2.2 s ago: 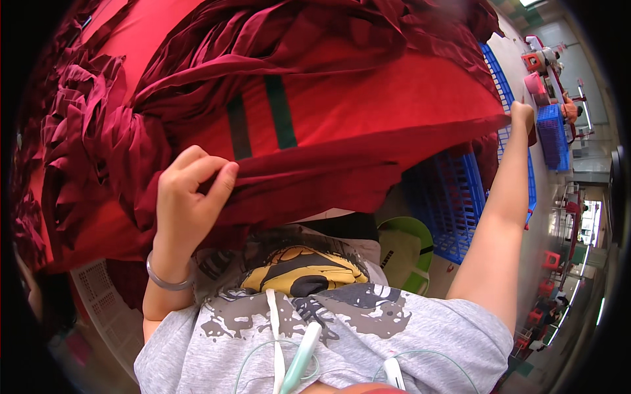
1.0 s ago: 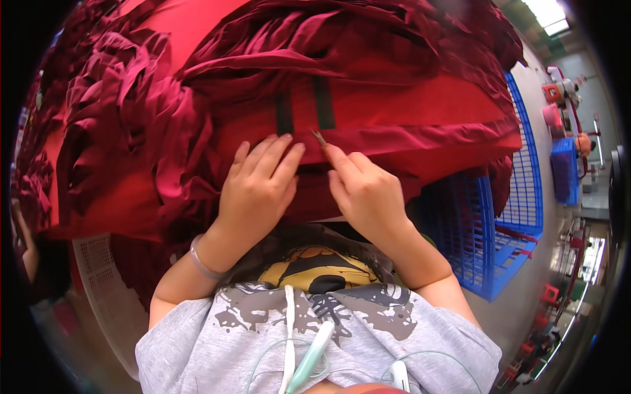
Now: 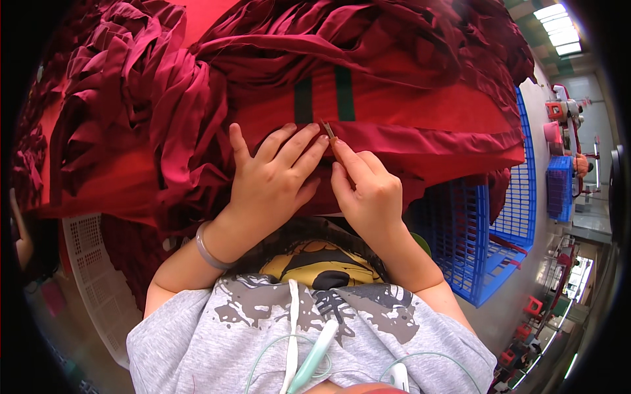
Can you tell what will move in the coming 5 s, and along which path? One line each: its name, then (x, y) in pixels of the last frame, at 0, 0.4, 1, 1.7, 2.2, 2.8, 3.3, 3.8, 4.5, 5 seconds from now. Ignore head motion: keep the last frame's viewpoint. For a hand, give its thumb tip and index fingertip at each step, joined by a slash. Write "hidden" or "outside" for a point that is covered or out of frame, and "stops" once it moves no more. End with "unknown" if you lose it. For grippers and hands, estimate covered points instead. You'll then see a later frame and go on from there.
seam ripper with orange handle: (332, 141) (355, 134) (339, 138) (380, 92) (450, 122) (424, 144) hidden hidden (536, 139) hidden
burgundy fabric strip: (370, 138) (376, 138) (376, 138) (359, 135) (294, 202) hidden hidden hidden hidden hidden
burgundy fabric strip: hidden hidden hidden (310, 44) (310, 44) (357, 117) (372, 105) (377, 120) (398, 134) (395, 140)
left hand: (312, 174)/(323, 139) (312, 177)/(328, 142) (310, 178)/(330, 145) (306, 171)/(328, 143) (114, 138)/(116, 129) (322, 140)/(321, 136) (212, 148)/(195, 162) (241, 130)/(221, 119) (273, 154)/(274, 135) (230, 130)/(219, 136)
right hand: (338, 166)/(339, 141) (359, 161)/(360, 135) (345, 164)/(344, 138) (369, 101)/(371, 102) (422, 113)/(437, 138) (407, 129)/(374, 139) (529, 98)/(526, 89) (540, 124)/(537, 124) (524, 128)/(528, 132) (519, 151)/(521, 153)

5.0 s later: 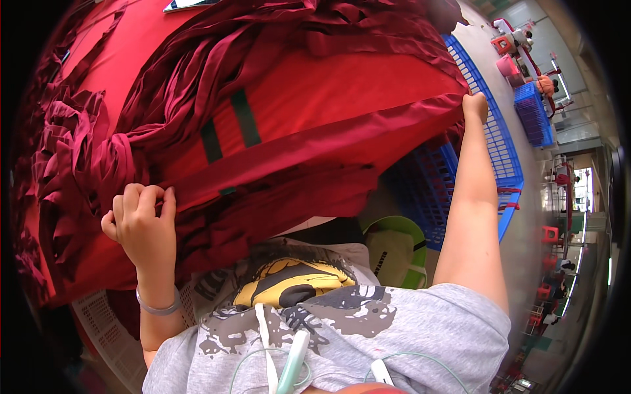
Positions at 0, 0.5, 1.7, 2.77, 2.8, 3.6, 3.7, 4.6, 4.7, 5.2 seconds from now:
seam ripper with orange handle: hidden hidden (258, 157) (264, 166) (263, 168) (268, 145) (266, 166) (317, 143) (322, 140) (352, 129)
burgundy fabric strip: (325, 140) (329, 141) (295, 148) (286, 148) (286, 147) (295, 143) (288, 148) (271, 153) (278, 167) hidden
left hand: (167, 191)/(160, 199) (205, 215)/(201, 192) (257, 204)/(247, 164) (262, 202)/(244, 163) (262, 202)/(245, 163) (262, 203)/(252, 166) (261, 203)/(251, 167) (250, 199)/(242, 172) (232, 207)/(229, 189) (146, 128)/(142, 113)
right hand: (470, 97)/(474, 98) (469, 82)/(474, 88) (270, 178)/(263, 157) (279, 185)/(268, 166) (278, 186)/(267, 168) (276, 168)/(268, 147) (280, 186)/(269, 166) (269, 120)/(274, 119) (295, 104)/(302, 111) (325, 133)/(343, 148)

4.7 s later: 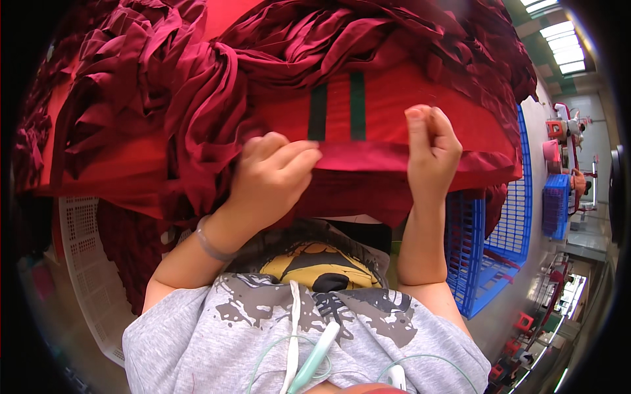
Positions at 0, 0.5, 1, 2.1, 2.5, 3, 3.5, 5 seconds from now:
seam ripper with orange handle: (414, 152) (439, 154) (444, 165) (442, 187) (394, 180) (401, 189) (417, 190) hidden
bunch of burgundy fabric strips: (345, 37) (345, 37) (345, 37) (352, 38) (354, 45) (351, 34) (341, 23) (339, 40)
left hand: (303, 173)/(313, 155) (272, 54)/(271, 37) (304, 46)/(288, 45) (304, 43)/(294, 38) (273, 15)/(268, 13) (365, 111)/(374, 72) (273, 12)/outside (239, 178)/(214, 175)
right hand: (410, 111)/(411, 119) (415, 147)/(424, 166) (426, 157)/(432, 172) (415, 155)/(423, 187) (354, 168)/(334, 160) (365, 177)/(352, 173) (384, 177)/(373, 172) (533, 165)/(520, 139)

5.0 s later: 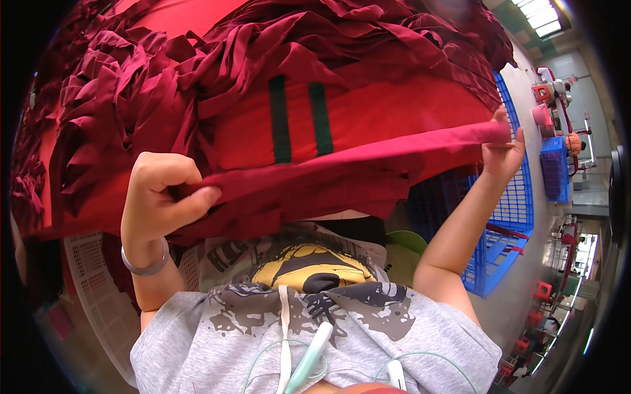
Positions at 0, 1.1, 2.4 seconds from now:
burgundy fabric strip: (365, 152) (374, 147) (362, 139)
left hand: (212, 194)/(190, 195) (250, 154)/(265, 140) (297, 177)/(308, 138)
right hand: (519, 130)/(501, 107) (508, 123)/(508, 128) (325, 158)/(326, 135)

